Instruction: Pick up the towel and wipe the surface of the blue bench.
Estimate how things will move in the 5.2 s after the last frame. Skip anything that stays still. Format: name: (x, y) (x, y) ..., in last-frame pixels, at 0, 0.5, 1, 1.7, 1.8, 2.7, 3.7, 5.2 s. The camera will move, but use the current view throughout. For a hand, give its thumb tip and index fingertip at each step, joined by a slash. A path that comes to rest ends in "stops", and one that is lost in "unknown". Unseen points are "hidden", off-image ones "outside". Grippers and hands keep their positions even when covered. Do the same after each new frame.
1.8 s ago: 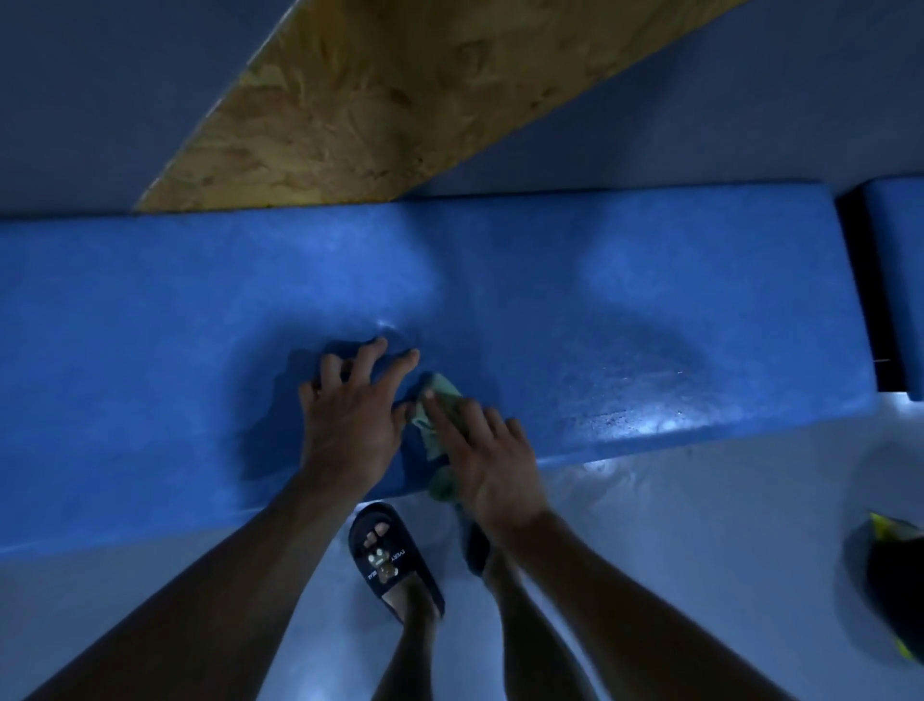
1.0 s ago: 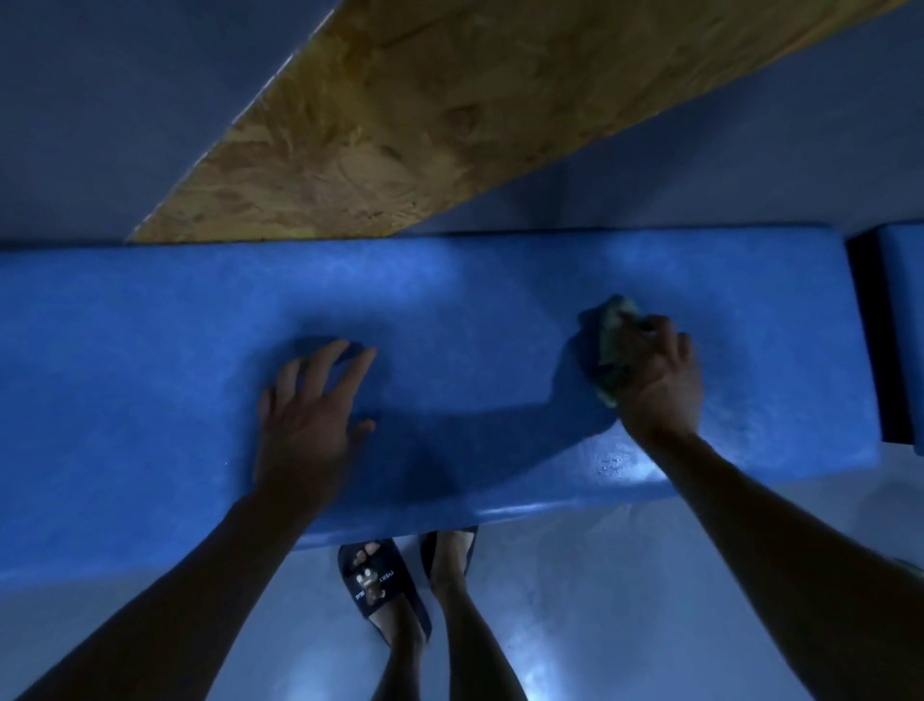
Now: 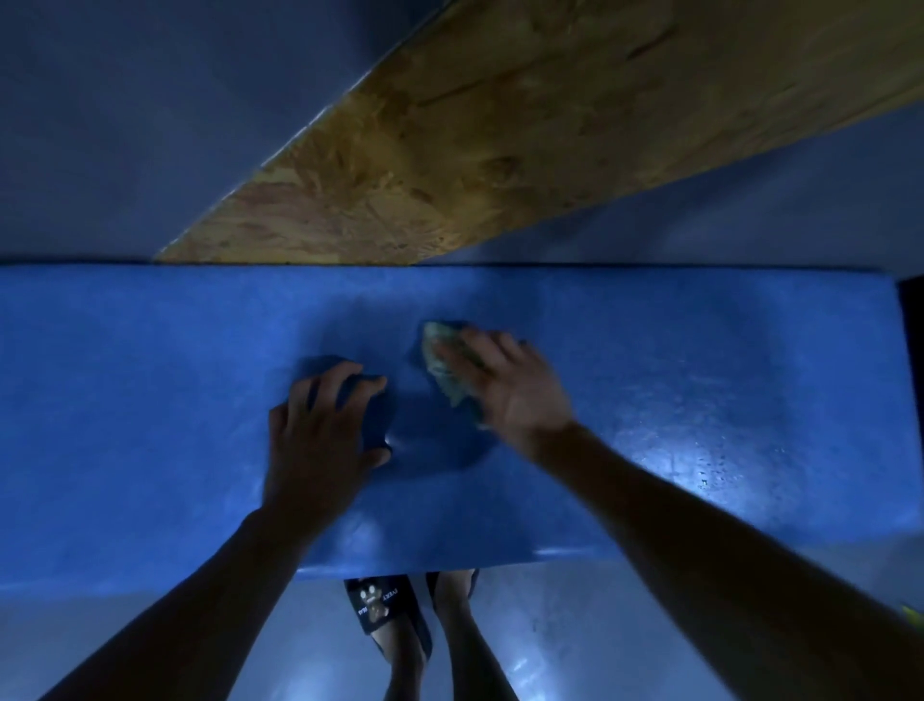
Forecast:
light green towel: (449, 364) (447, 301) (541, 292) (446, 296) (386, 299) (471, 307) (266, 420) (543, 452)
left hand: (385, 462)/(377, 386) (385, 461)/(372, 384) (385, 462)/(374, 385) (383, 463)/(372, 388) (381, 465)/(369, 387) (251, 422)/(238, 352) (246, 423)/(239, 353) (255, 494)/(271, 448)
right hand: (472, 400)/(447, 338) (457, 334)/(447, 284) (530, 330)/(550, 286) (450, 334)/(459, 284) (395, 336)/(390, 287) (471, 338)/(481, 280) (280, 449)/(270, 387) (527, 496)/(552, 440)

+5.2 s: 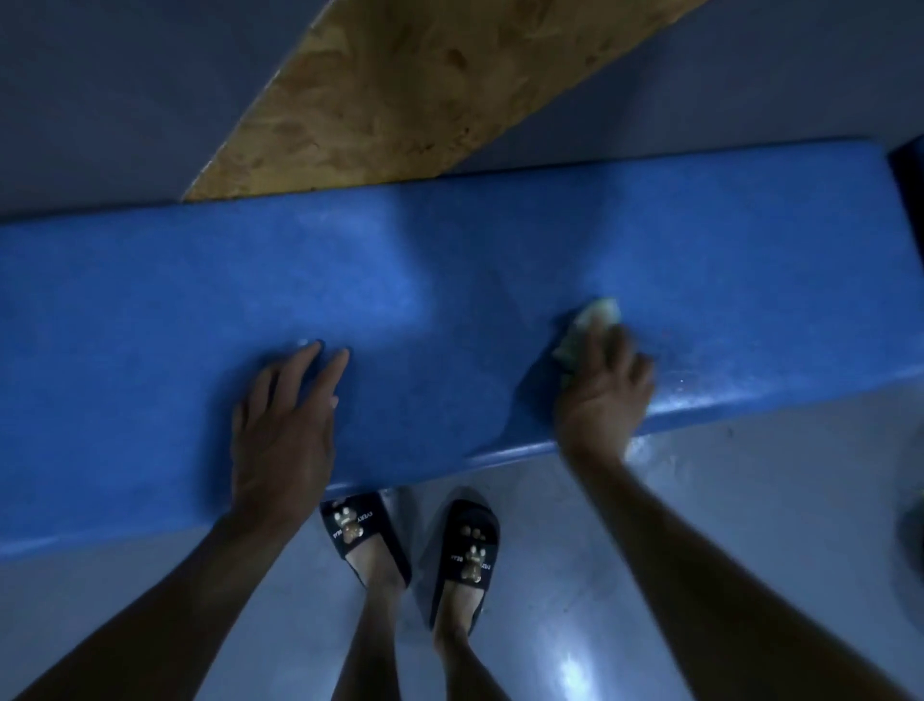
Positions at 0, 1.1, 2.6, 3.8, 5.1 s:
light green towel: (588, 332) (631, 360) (312, 366) (230, 321) (207, 235)
left hand: (322, 402)/(331, 354) (279, 428)/(301, 378) (133, 424)/(144, 376) (135, 419)/(148, 373) (148, 424)/(154, 370)
right hand: (578, 379)/(595, 318) (636, 408)/(644, 343) (309, 427)/(316, 355) (218, 374)/(225, 315) (207, 268)/(211, 225)

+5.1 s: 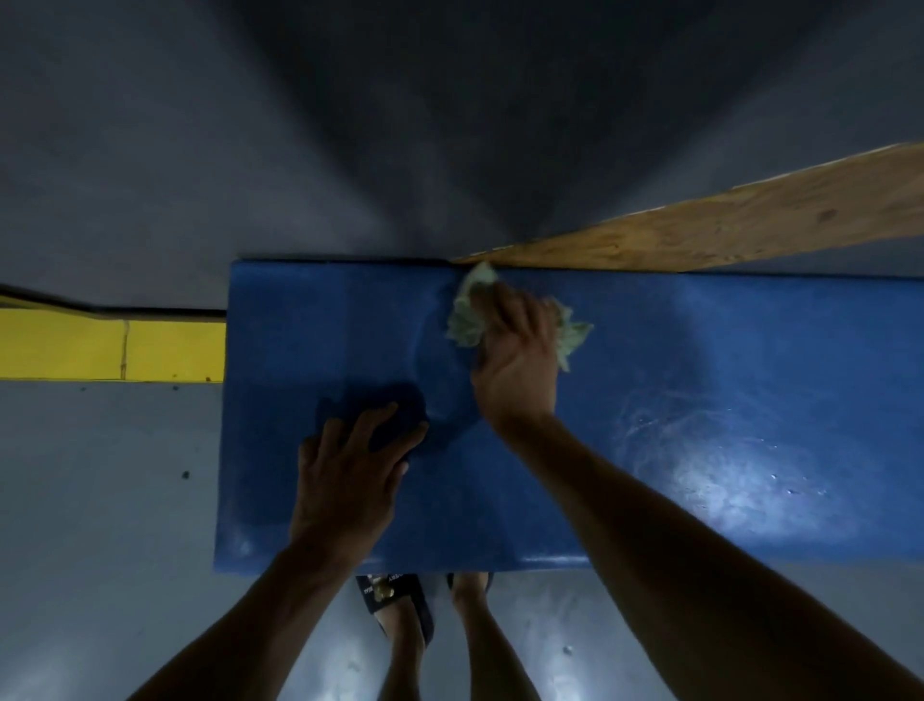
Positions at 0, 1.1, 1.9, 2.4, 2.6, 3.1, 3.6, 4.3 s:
light green towel: (488, 311) (572, 300) (484, 298) (519, 335) (356, 385) (498, 401) (571, 445) (533, 507)
left hand: (399, 472)/(416, 426) (401, 468)/(416, 422) (264, 431)/(266, 377) (267, 431)/(269, 379) (267, 431)/(269, 379) (271, 431)/(272, 380) (268, 430)/(273, 380) (245, 524)/(249, 470)
right hand: (490, 345)/(485, 297) (587, 337)/(585, 283) (469, 349)/(493, 288) (534, 377)/(538, 313) (369, 436)/(377, 377) (488, 449)/(504, 395) (570, 503)/(585, 441) (530, 562)/(544, 501)

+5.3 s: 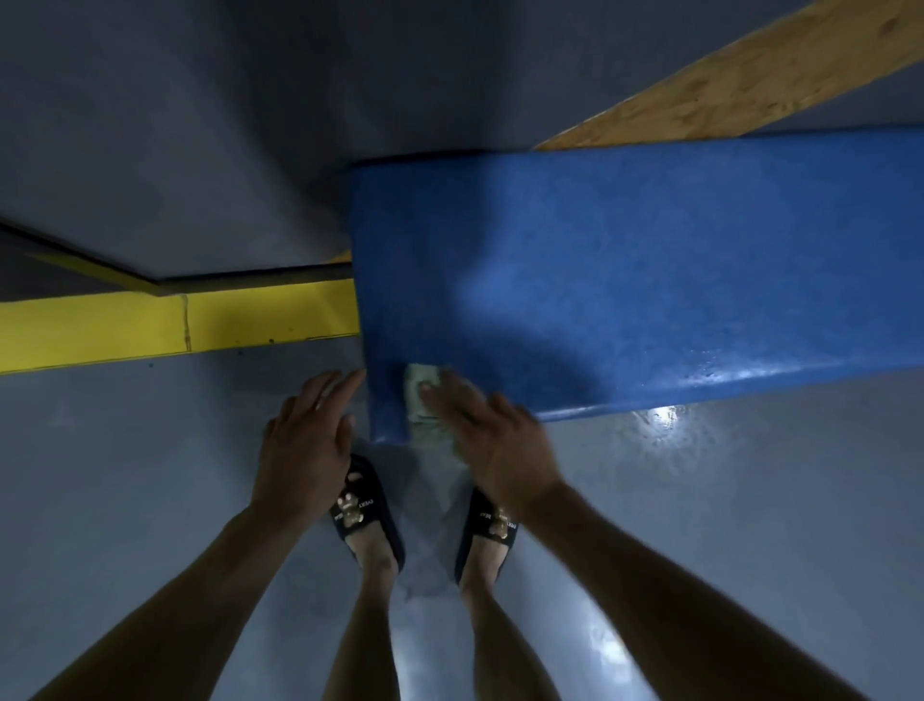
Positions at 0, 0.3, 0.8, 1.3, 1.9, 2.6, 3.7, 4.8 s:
light green towel: (427, 403) (556, 335) (545, 256) (548, 193) (476, 170) (346, 206) (357, 263) (392, 455)
left hand: (343, 419)/(353, 372) (341, 386)/(348, 337) (360, 327)/(359, 262) (370, 308)/(366, 247) (371, 310)/(366, 244) (368, 309)/(361, 245) (300, 363)/(317, 351) (290, 430)/(308, 410)
right hand: (463, 444)/(436, 384) (538, 377)/(568, 321) (534, 303)/(560, 242) (535, 236)/(566, 176) (481, 197)/(484, 166) (380, 219)/(329, 185) (371, 269)/(347, 250) (436, 469)/(390, 472)

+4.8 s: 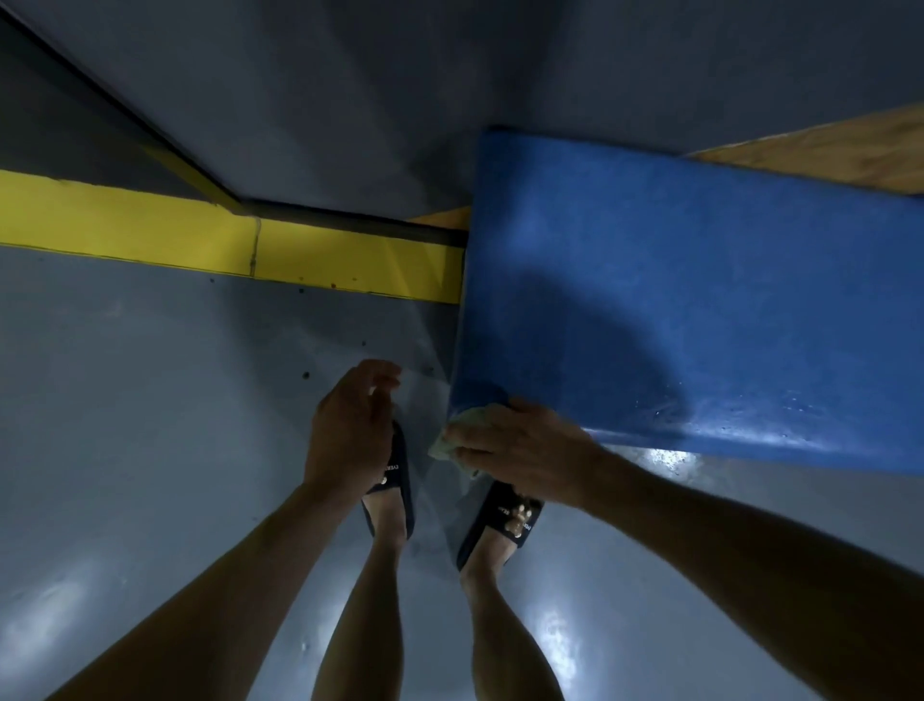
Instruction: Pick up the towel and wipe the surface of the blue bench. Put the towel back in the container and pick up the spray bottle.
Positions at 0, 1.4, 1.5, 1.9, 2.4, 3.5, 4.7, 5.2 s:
light green towel: (465, 438) (580, 182) (513, 233) (671, 300) (564, 383) (793, 407) hidden hidden
left hand: (377, 389)/(398, 373) (394, 303)/(415, 298) (394, 306)/(415, 300) (438, 322)/(459, 319) (456, 341)/(478, 334) (698, 392)/(736, 399) unknown
right hand: (507, 463)/(461, 455) (571, 214)/(590, 163) (506, 271)/(522, 218) (669, 346)/(685, 281) (595, 422)/(587, 369) (804, 458)/(822, 397) unknown

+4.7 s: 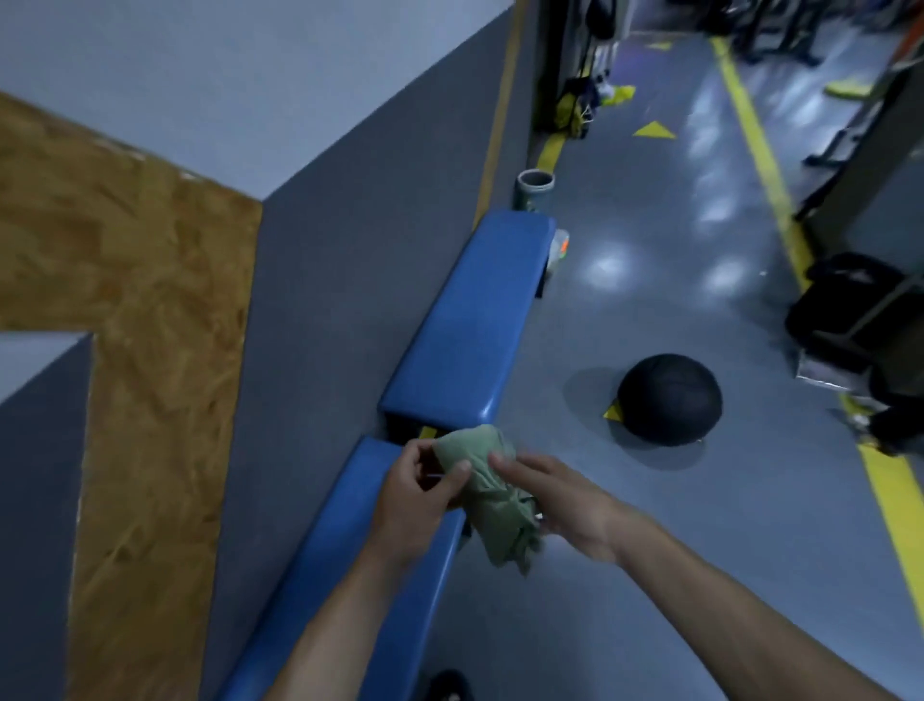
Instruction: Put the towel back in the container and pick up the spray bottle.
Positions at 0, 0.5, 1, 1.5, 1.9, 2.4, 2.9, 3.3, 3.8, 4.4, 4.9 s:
light green towel: (489, 491) (567, 255) (674, 150) (638, 115) (624, 93) (590, 110) (569, 138) (563, 180) (546, 208) (546, 208) hidden
teal spray bottle: hidden hidden (533, 221) (533, 221) (533, 221) (533, 221) (533, 221) (533, 221) (533, 221) (537, 216) (559, 154)
left hand: (466, 471)/(456, 461) (569, 252)/(559, 255) (679, 163)/(671, 151) (636, 114)/(636, 115) (622, 95)/(622, 95) (589, 110)/(588, 113) (561, 146)/(558, 146) (554, 169)/(553, 171) (556, 192)/(555, 191) (550, 193)/(548, 193) (546, 141)/(544, 143)
right hand: (492, 460)/(476, 473) (581, 219)/(570, 228) (684, 115)/(675, 129) (638, 103)/(638, 100) (627, 76)/(625, 90) (599, 101)/(601, 95) (571, 134)/(569, 134) (564, 173)/(563, 181) (553, 203)/(550, 204) (534, 204)/(536, 207) (547, 141)/(552, 148)

